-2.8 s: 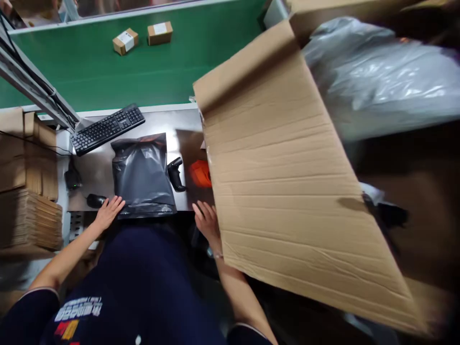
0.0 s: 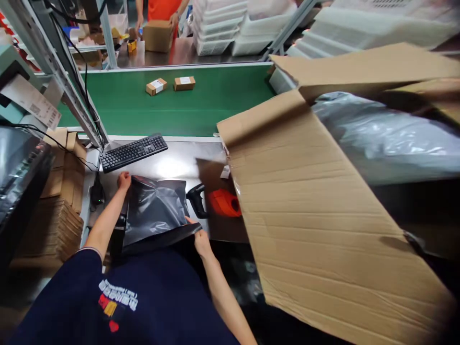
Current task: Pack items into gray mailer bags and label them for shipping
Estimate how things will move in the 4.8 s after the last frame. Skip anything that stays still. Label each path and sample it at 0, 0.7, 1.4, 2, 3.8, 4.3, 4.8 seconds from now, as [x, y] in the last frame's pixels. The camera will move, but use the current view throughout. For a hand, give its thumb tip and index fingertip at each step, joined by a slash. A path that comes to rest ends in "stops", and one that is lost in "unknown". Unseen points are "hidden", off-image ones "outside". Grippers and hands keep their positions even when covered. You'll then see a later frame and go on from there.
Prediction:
gray mailer bag: [156, 213] [160, 217] [175, 217] [168, 208] [166, 219] stops
white shipping label: [34, 103] [34, 103] [34, 103] [34, 103] [49, 119] [47, 120] [141, 151]
left hand: [132, 177]/[132, 174] [127, 247]/[138, 238] [136, 205]/[131, 211] [129, 199]/[129, 200] [23, 97]/[36, 100] [26, 84]/[33, 93] [146, 152]/[142, 157]
right hand: [193, 225]/[183, 219] [192, 232]/[181, 232] unknown

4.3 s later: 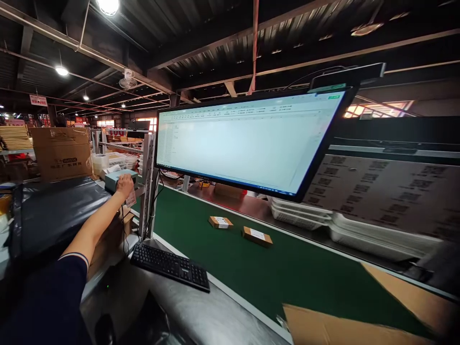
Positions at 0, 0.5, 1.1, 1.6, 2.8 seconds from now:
white shipping label: [130, 195] [170, 252] [166, 317] outside outside
left hand: [137, 181]/[136, 184] [171, 251]/[167, 254] [139, 288]/[141, 293] outside/[149, 336] [156, 329]/[165, 326]

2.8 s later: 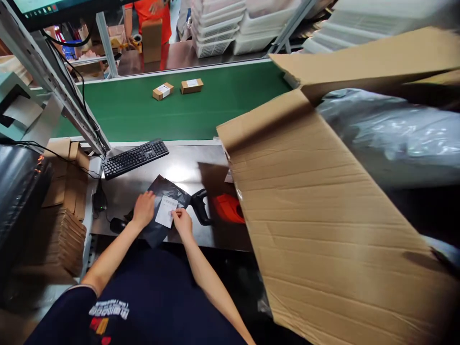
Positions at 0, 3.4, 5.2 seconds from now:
left hand: [153, 204]/[157, 197] outside [447, 248]/[425, 243]

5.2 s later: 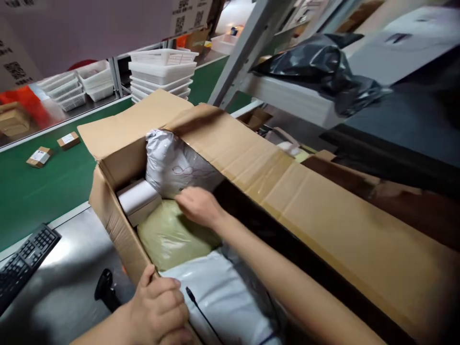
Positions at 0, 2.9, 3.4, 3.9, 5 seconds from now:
white box lid: [138, 199] [62, 328] [53, 326] [72, 331] [70, 335]
left hand: [187, 328]/[187, 311] outside/[33, 337] outside unknown
right hand: [165, 209]/[161, 206] outside/[70, 330] outside/[74, 320] [72, 334]/[75, 320] [68, 344]/[73, 317]

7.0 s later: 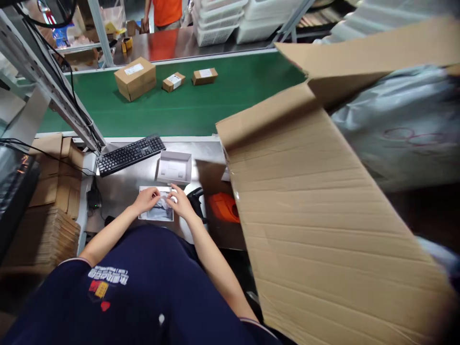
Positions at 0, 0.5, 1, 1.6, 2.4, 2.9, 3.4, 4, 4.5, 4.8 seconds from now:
item in white tissue pouch: [161, 199] [169, 199] [173, 199] [161, 203] [154, 203] [137, 197] [131, 181] [136, 181] stops
item in white tissue pouch: hidden hidden [164, 188] [164, 188] [164, 188] [164, 188] [152, 204] [152, 202] [155, 197] [162, 196]
left hand: [159, 197]/[159, 198] [157, 205]/[157, 196] [165, 202]/[167, 199] [152, 198]/[155, 200] [144, 196]/[146, 196] [121, 189]/[121, 188] [124, 179]/[125, 180] [143, 206]/[140, 197] [142, 192]/[140, 191] [164, 195]/[164, 194]
right hand: [167, 200]/[167, 199] [184, 201]/[188, 199] unknown

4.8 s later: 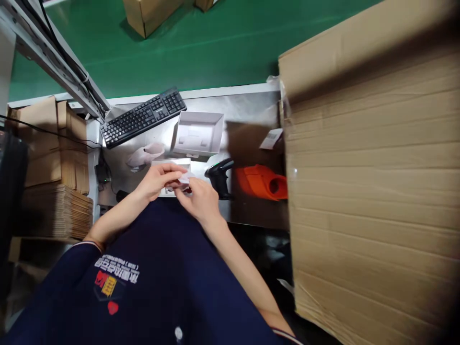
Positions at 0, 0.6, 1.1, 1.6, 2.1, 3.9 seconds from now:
item in white tissue pouch: [183, 179] [186, 185] [185, 184] [171, 190] [167, 187] [171, 184]
right hand: [179, 187]/[185, 191] [193, 198]/[193, 183] [194, 199]/[197, 182] [190, 200]/[190, 189] [183, 181]/[182, 174] [186, 188]/[191, 175]

